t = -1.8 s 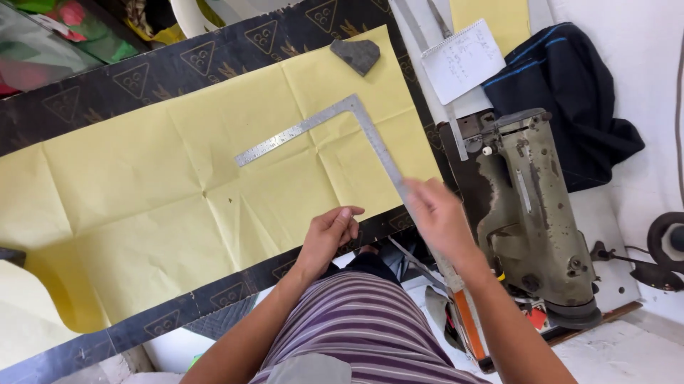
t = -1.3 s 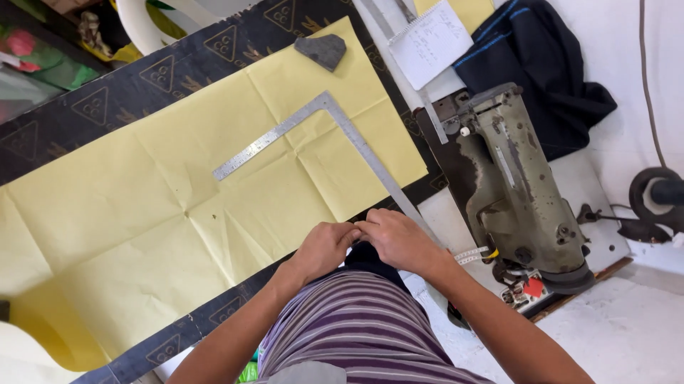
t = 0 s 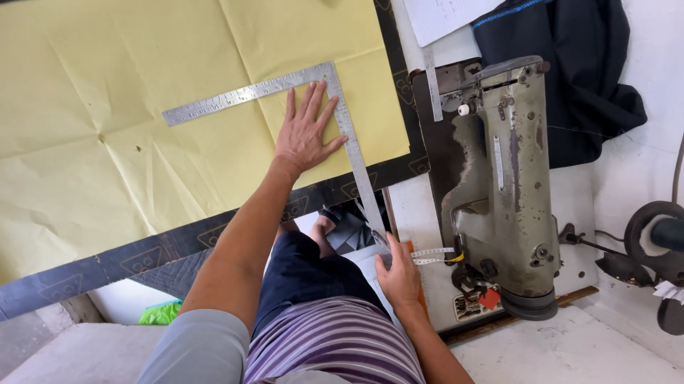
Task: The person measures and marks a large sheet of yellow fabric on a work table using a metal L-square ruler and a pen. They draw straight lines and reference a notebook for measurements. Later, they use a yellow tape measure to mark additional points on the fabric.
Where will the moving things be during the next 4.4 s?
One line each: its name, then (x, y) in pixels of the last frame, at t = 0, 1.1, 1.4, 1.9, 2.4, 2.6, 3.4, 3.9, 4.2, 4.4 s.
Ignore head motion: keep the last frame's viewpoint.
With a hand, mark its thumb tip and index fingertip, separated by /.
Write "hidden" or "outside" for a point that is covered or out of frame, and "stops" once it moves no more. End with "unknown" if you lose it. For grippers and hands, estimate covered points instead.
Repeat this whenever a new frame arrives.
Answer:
metal L-square ruler: (344, 119) (345, 94) (354, 97) (347, 95) (346, 96) (346, 93) (343, 90) (346, 94) (336, 109) (291, 122)
silver pen: (382, 243) (378, 235) (384, 235) (384, 225) (385, 226) (393, 226) (355, 19) (381, 109) (366, 210) (333, 227)
left hand: (350, 137)/(339, 97) outside (359, 97)/(351, 57) (357, 121)/(343, 80) (359, 125)/(343, 80) (359, 126)/(344, 80) (358, 127)/(345, 79) (359, 126)/(345, 80) (347, 133)/(337, 90) (307, 146)/(295, 104)
right hand: (376, 257)/(387, 234) (372, 242)/(383, 222) (377, 241)/(388, 220) (380, 238)/(390, 215) (382, 240)/(393, 217) (387, 231)/(399, 215) (331, 32)/(330, 33) (387, 116)/(385, 117) (362, 217)/(374, 206) (326, 236)/(336, 223)

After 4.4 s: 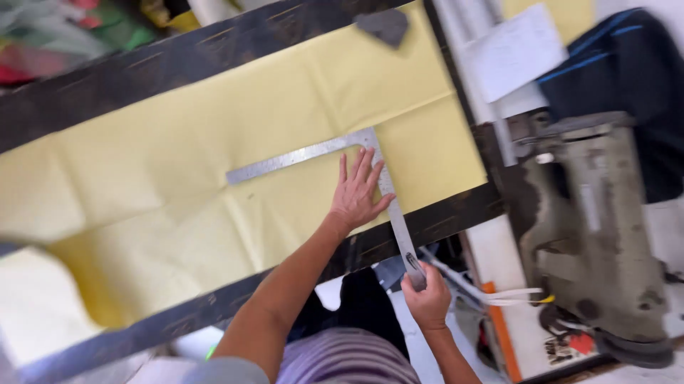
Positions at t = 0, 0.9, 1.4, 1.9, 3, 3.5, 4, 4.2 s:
metal L-square ruler: (384, 177) (308, 196) (312, 199) (308, 196) (308, 200) (316, 191) (238, 225) (152, 252)
silver pen: (415, 269) (341, 281) (341, 286) (338, 284) (297, 138) (346, 284) (258, 338) (182, 349)
large yellow sheet: (230, 181) (230, 181) (230, 181) (230, 181) (230, 181) (244, 179) (130, 216) (17, 249)
left hand: (394, 196)/(383, 160) (317, 217)/(308, 182) (320, 223)/(310, 185) (319, 221)/(307, 184) (317, 221)/(305, 185) (87, 244)/(29, 244) (24, 291)/outside (33, 284)/outside
right hand: (408, 277)/(417, 264) (334, 290)/(345, 277) (337, 295)/(342, 273) (336, 292)/(339, 272) (288, 135)/(292, 135) (328, 302)/(356, 274) (248, 343)/(261, 320) (172, 358)/(185, 332)

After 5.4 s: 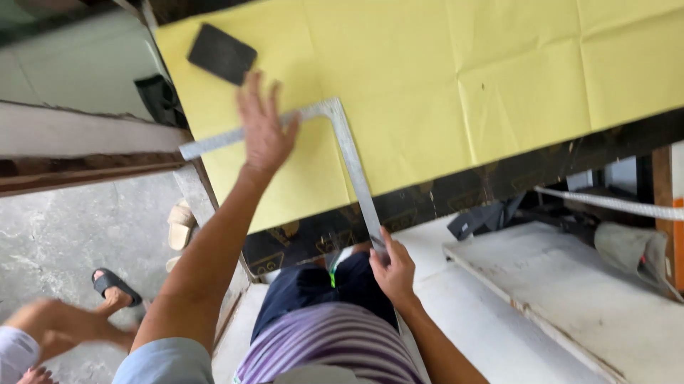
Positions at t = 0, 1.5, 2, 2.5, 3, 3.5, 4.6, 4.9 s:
metal L-square ruler: (348, 149) (348, 148) (346, 147) (348, 147) (351, 153) (363, 117) (371, 101) (366, 98)
silver pen: (379, 249) (374, 247) (425, 191) (355, 77) (395, 241) (477, 159) (540, 59) (541, 48)
left hand: (298, 111)/(279, 84) (357, 171)/(343, 133) (356, 171)/(342, 133) (356, 170)/(343, 132) (358, 170)/(343, 128) (355, 137)/(328, 115) (361, 108)/(325, 114) (365, 104)/(322, 113)
right hand: (373, 250)/(382, 230) (367, 250)/(375, 225) (420, 185)/(408, 187) (338, 83)/(338, 83) (387, 250)/(398, 242) (477, 166)/(473, 146) (533, 67)/(539, 49) (531, 53)/(538, 33)

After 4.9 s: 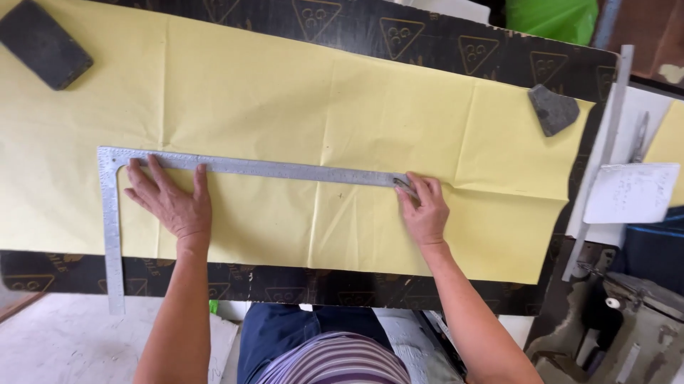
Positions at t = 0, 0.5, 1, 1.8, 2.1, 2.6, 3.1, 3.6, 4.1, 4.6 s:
metal L-square ruler: (198, 163) (196, 160) (194, 157) (199, 156) (202, 151) (200, 152) (191, 152) (179, 149) (181, 153) (191, 157)
silver pen: (405, 189) (409, 189) (407, 192) (411, 194) (412, 191) (411, 191) (415, 189) (148, 106) (138, 113) (413, 171)
left hand: (204, 165)/(152, 154) (199, 163)/(145, 153) (197, 161)/(144, 149) (214, 161)/(151, 147) (210, 153)/(145, 145) (209, 153)/(144, 145) (218, 163)/(141, 144) (224, 163)/(149, 146) (231, 169)/(146, 144) (227, 159)/(141, 148)
right hand: (397, 188)/(407, 174) (396, 188)/(405, 175) (395, 190)/(403, 178) (401, 192)/(407, 176) (405, 187)/(409, 173) (405, 188)/(408, 174) (408, 189)/(411, 174) (116, 113)/(120, 107) (119, 129)/(127, 130) (396, 175)/(387, 177)

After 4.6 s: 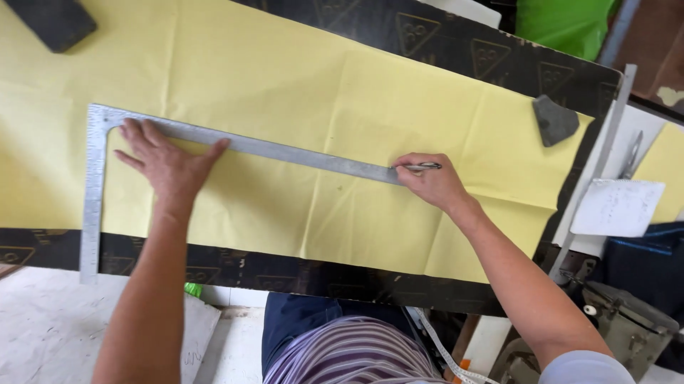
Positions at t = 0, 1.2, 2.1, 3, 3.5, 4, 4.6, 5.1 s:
metal L-square ruler: (192, 132) (345, 167) (400, 175) (404, 174) (399, 175) (398, 177) (396, 177) (406, 174)
silver pen: (418, 166) (520, 228) (545, 219) stops
left hand: (230, 138)/(139, 118) (176, 107)/(139, 109) (408, 203)/(398, 176) (406, 203)/(397, 177) (401, 202)/(394, 177) (407, 203)/(396, 180) (398, 204)/(390, 179) (439, 190)/(396, 176)
right hand: (401, 169)/(392, 171) (523, 240)/(525, 227) (539, 230)/(557, 212) (534, 226)/(558, 210) stops

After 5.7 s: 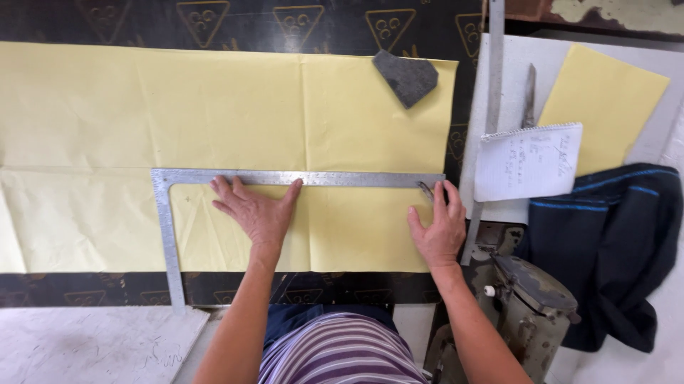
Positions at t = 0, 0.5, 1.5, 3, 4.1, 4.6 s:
metal L-square ruler: (230, 177) (227, 177) (226, 176) (381, 220) stops
silver pen: (426, 191) (274, 147) (417, 172) (366, 334) (406, 323) (424, 295)
left hand: (302, 183)/(235, 176) (300, 188)/(237, 179) (290, 184)/(240, 180) (384, 231)/(375, 187) stops
right hand: (413, 208)/(437, 183) (254, 154)/(252, 153) (426, 189)/(421, 176) (364, 335)/(383, 311) (400, 308)/(402, 298) (433, 287)/(428, 272)

